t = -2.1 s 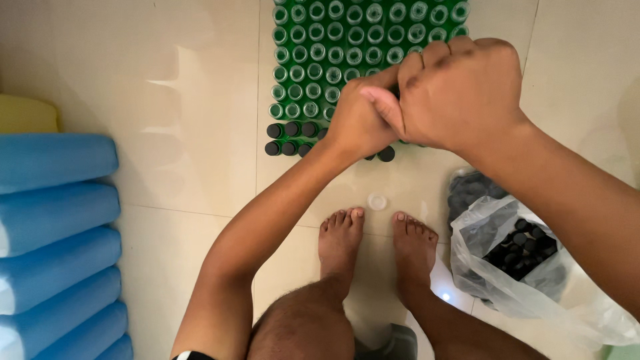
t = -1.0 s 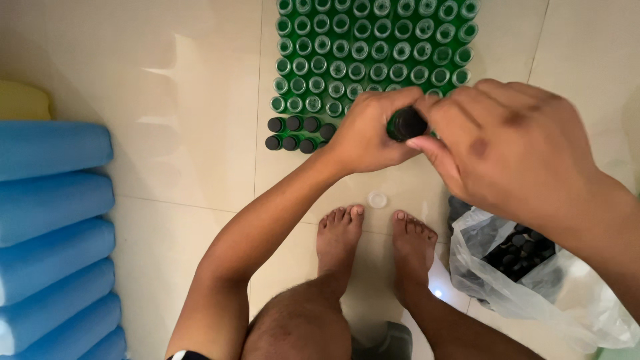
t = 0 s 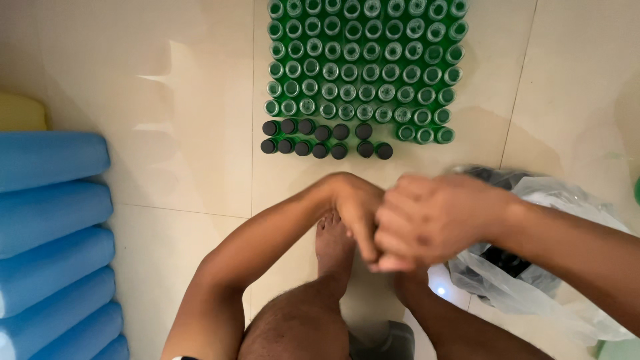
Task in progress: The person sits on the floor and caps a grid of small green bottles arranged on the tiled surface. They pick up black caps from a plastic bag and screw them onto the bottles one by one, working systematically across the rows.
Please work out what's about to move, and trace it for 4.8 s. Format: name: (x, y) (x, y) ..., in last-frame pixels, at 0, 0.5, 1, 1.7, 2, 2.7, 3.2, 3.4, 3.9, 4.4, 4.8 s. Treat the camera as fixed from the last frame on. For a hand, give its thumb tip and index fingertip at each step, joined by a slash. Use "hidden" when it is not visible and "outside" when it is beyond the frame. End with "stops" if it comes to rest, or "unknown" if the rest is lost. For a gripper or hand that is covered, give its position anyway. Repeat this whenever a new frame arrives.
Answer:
small green bottle: (384, 181) (386, 198) hidden hidden hidden (367, 122) (380, 137) stops
black bottle cap: hidden hidden hidden hidden (399, 174) (376, 110) (387, 132) stops
left hand: (372, 265)/(387, 255) (403, 232)/(390, 217) (415, 193)/(405, 182) (420, 181)/(419, 175) (414, 197)/(411, 182) (393, 125)/(385, 111) (386, 147)/(397, 121) (384, 144)/(395, 125) (381, 131)/(385, 134) (361, 127)/(372, 121) (358, 125)/(356, 131)
right hand: (375, 270)/(399, 230) (379, 216)/(409, 193) (403, 167)/(426, 173) (398, 137)/(433, 149) (394, 149)/(423, 159) (431, 119)/(459, 139) (450, 148)/(465, 157) (426, 149)/(432, 144) (407, 143)/(412, 144) (403, 148)/(401, 144) (406, 153)/(397, 144)

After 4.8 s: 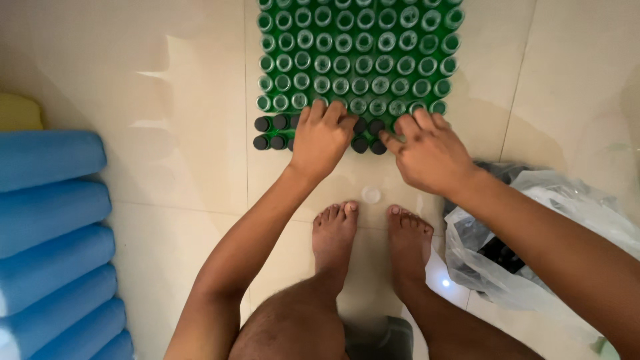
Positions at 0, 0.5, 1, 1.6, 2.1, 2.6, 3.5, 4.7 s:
small green bottle: (399, 126) (399, 126) (399, 126) (399, 126) (399, 126) (399, 126) (399, 133) (406, 141)
black bottle cap: hidden hidden hidden hidden hidden hidden (515, 234) (425, 140)
left hand: (349, 120)/(347, 125) (347, 136)/(352, 120) (344, 132)/(350, 117) (361, 127)/(361, 130) (383, 129)/(386, 130) (393, 132)/(390, 122) (396, 143)/(397, 117) (410, 155)/(413, 125)
right hand: (398, 147)/(389, 138) (396, 147)/(381, 137) (398, 148)/(386, 136) (509, 229)/(519, 242) (517, 235)/(512, 222) (513, 231)/(513, 225) (510, 242)/(517, 234) (421, 150)/(432, 127)

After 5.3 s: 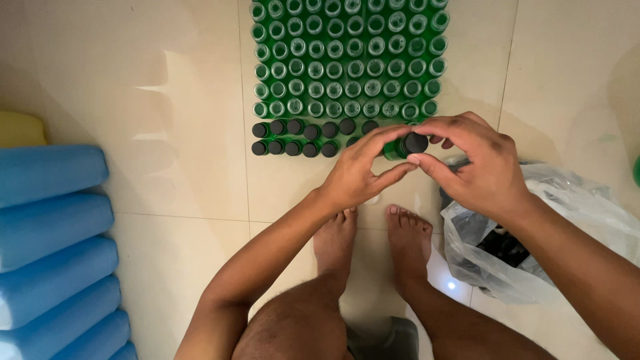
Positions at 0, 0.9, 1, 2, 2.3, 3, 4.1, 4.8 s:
small green bottle: (398, 148) (401, 157) (403, 158) hidden hidden (386, 166) hidden hidden
black bottle cap: (416, 143) (416, 156) (417, 158) hidden hidden (398, 163) hidden hidden
left hand: (411, 166)/(409, 129) (403, 166)/(412, 140) (400, 168)/(413, 143) (401, 273)/(418, 258) (384, 253)/(387, 240) (406, 186)/(403, 163) (407, 272)/(407, 251) (406, 194)/(405, 168)
right hand: (414, 154)/(415, 131) (396, 165)/(435, 149) (395, 161)/(436, 153) (376, 341)/(388, 294) (370, 269)/(391, 253) (389, 185)/(399, 144) (382, 242)/(407, 235) (408, 158)/(430, 182)

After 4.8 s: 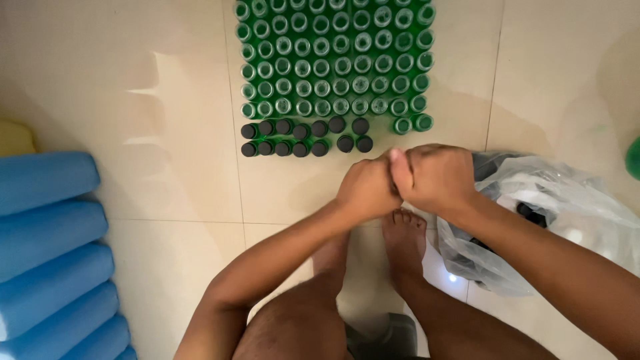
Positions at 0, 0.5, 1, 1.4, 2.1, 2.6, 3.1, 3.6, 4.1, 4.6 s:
small green bottle: hidden (399, 189) (398, 185) (384, 156) (388, 140) hidden hidden hidden hidden hidden
black bottle cap: hidden hidden (409, 172) (389, 147) (394, 135) hidden hidden hidden hidden hidden
small green bottle: (402, 125) (402, 125) (402, 125) (402, 125) (402, 125) (402, 125) (402, 125) (402, 125) (410, 131) (420, 141)
black bottle cap: hidden hidden hidden hidden hidden hidden hidden hidden (483, 216) (465, 164)
left hand: (396, 189)/(396, 163) (418, 197)/(405, 185) (423, 197)/(416, 184) (400, 158)/(385, 145) (394, 143)/(398, 123) (371, 130)/(382, 126) (391, 137)/(389, 122) (397, 134)/(392, 123) (402, 138)/(404, 120) (414, 151)/(417, 129)
right hand: (396, 154)/(419, 177) (401, 165)/(423, 183) (434, 153)/(433, 185) (485, 156)/(485, 185) (503, 222)/(508, 199) (509, 225)/(502, 211) (507, 223)/(493, 214) (500, 248)/(484, 240) (479, 231)/(471, 215) (457, 179)/(458, 156)

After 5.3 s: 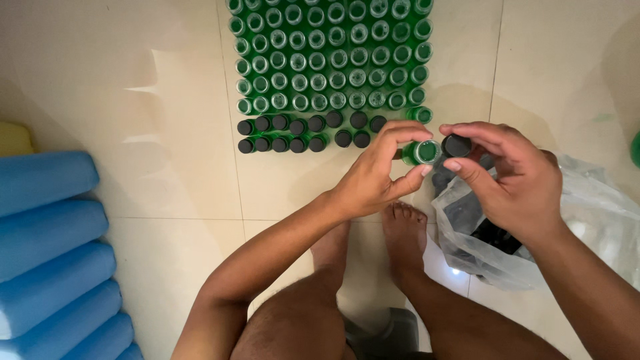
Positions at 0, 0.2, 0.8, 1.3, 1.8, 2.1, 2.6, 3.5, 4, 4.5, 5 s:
small green bottle: (421, 152) (418, 149) (405, 155) (406, 176) hidden hidden hidden (401, 135) hidden hidden hidden
black bottle cap: (457, 146) (455, 146) (428, 154) (423, 176) hidden hidden hidden (406, 130) hidden hidden hidden
left hand: (426, 169)/(427, 136) (422, 167)/(424, 131) (417, 171)/(415, 133) (407, 195)/(419, 166) (380, 295)/(382, 282) (411, 274)/(415, 265) (400, 157)/(391, 132) (407, 143)/(410, 120) (388, 116)/(402, 116) (389, 110)/(399, 118) (398, 125)/(405, 115)
right hand: (447, 160)/(451, 131) (446, 162)/(453, 129) (432, 165)/(420, 135) (401, 196)/(440, 165) (380, 325)/(399, 294) (373, 321)/(395, 305) (387, 128)/(413, 147) (513, 218)/(532, 210) (502, 219)/(512, 206) (506, 221)/(506, 207) (512, 226)/(501, 218)

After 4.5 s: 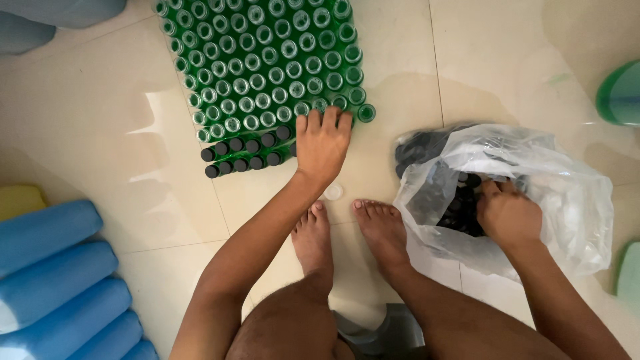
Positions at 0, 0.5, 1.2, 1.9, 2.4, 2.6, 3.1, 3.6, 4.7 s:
small green bottle: (365, 113) (365, 113) (365, 114) (393, 135) (378, 153) (368, 158) (354, 172) (358, 174) (348, 221)
black bottle cap: hidden hidden hidden (429, 146) (396, 165) (389, 167) (355, 174) (361, 170) hidden
left hand: (331, 116)/(342, 121) (347, 127)/(347, 117) (354, 108)/(362, 117) (387, 145)/(391, 124) (382, 165)/(376, 135) (370, 169)/(368, 141) (362, 186)/(359, 150) (359, 191)/(359, 155) (358, 246)/(359, 223)
right hand: (487, 201)/(486, 186) (488, 206)/(477, 200) (479, 223)/(453, 221) (429, 155)/(419, 137) (397, 178)/(391, 146) (386, 179)/(384, 153) (357, 183)/(345, 163) (348, 183)/(364, 160) (312, 225)/(342, 219)

